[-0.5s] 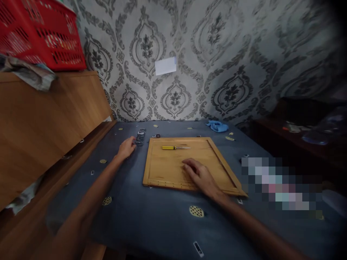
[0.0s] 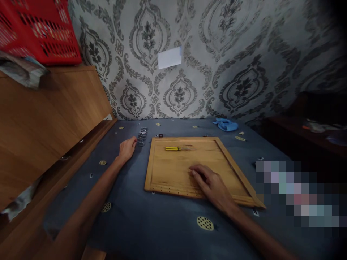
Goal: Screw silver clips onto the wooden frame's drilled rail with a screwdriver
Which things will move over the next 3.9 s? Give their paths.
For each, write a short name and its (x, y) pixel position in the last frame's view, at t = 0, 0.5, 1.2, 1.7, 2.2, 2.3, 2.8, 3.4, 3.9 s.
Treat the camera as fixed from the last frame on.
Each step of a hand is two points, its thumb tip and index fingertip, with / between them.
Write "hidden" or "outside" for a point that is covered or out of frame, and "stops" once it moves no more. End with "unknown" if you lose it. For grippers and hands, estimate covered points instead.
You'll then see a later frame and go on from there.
wooden framed board: (194, 168) (194, 168) (194, 168) (194, 168) (190, 166) (189, 165) (196, 189) (190, 166) (187, 165)
left hand: (138, 145)/(137, 141) (137, 147)/(135, 144) (153, 142)/(152, 138) (139, 142)/(137, 139) (155, 161)/(152, 155) (153, 162)/(152, 156) (150, 176)/(151, 167) (153, 160)/(153, 155) (151, 160)/(150, 154)
right hand: (192, 171)/(188, 170) (192, 171)/(188, 171) (192, 171)/(188, 172) (192, 171)/(187, 172) (233, 172)/(231, 168) (237, 176)/(230, 170) (263, 199)/(248, 187) (228, 176)/(229, 170) (227, 176)/(227, 173)

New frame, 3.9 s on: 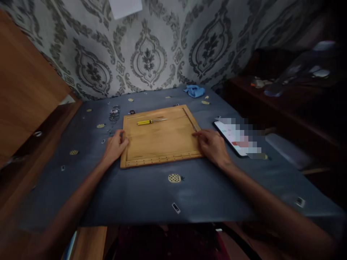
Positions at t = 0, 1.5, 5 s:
left hand: (126, 139)/(125, 133) (131, 130)/(127, 125) (108, 162)/(111, 162)
right hand: (193, 136)/(194, 134) (191, 132)/(193, 126) (197, 192)/(193, 184)

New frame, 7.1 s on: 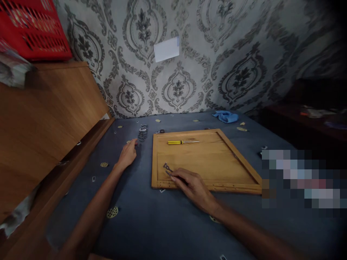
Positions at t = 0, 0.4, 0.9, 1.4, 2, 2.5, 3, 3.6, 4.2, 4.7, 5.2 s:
left hand: (140, 146)/(139, 141) (139, 136)/(137, 133) unknown
right hand: (171, 177)/(168, 179) (172, 175)/(169, 180) (172, 175)/(168, 179) (172, 175)/(170, 179) (172, 175)/(169, 179) (172, 175)/(168, 179) (173, 175)/(168, 178) (173, 173)/(172, 178) (174, 171)/(172, 177) (170, 175)/(163, 176) (169, 175)/(165, 169)

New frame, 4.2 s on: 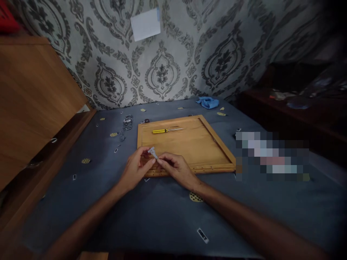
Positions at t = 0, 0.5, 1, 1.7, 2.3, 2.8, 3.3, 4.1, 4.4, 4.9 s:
yellow-handled screwdriver: (165, 131) (165, 131) (165, 131) (164, 133) (168, 145) stops
silver clip: (153, 153) (150, 157) (147, 158) (149, 158) (143, 171) (145, 177) stops
left hand: (153, 158)/(151, 149) (151, 163)/(149, 151) (151, 163)/(147, 154) (152, 163)/(150, 152) (142, 180)/(147, 168) (146, 188)/(149, 173) (148, 192)/(149, 172) (147, 185)/(147, 174) stops
right hand: (156, 160)/(156, 165) (152, 164)/(147, 166) (153, 164)/(149, 159) (161, 138)/(161, 131) (165, 151)/(163, 147) (152, 182)/(146, 178) stops

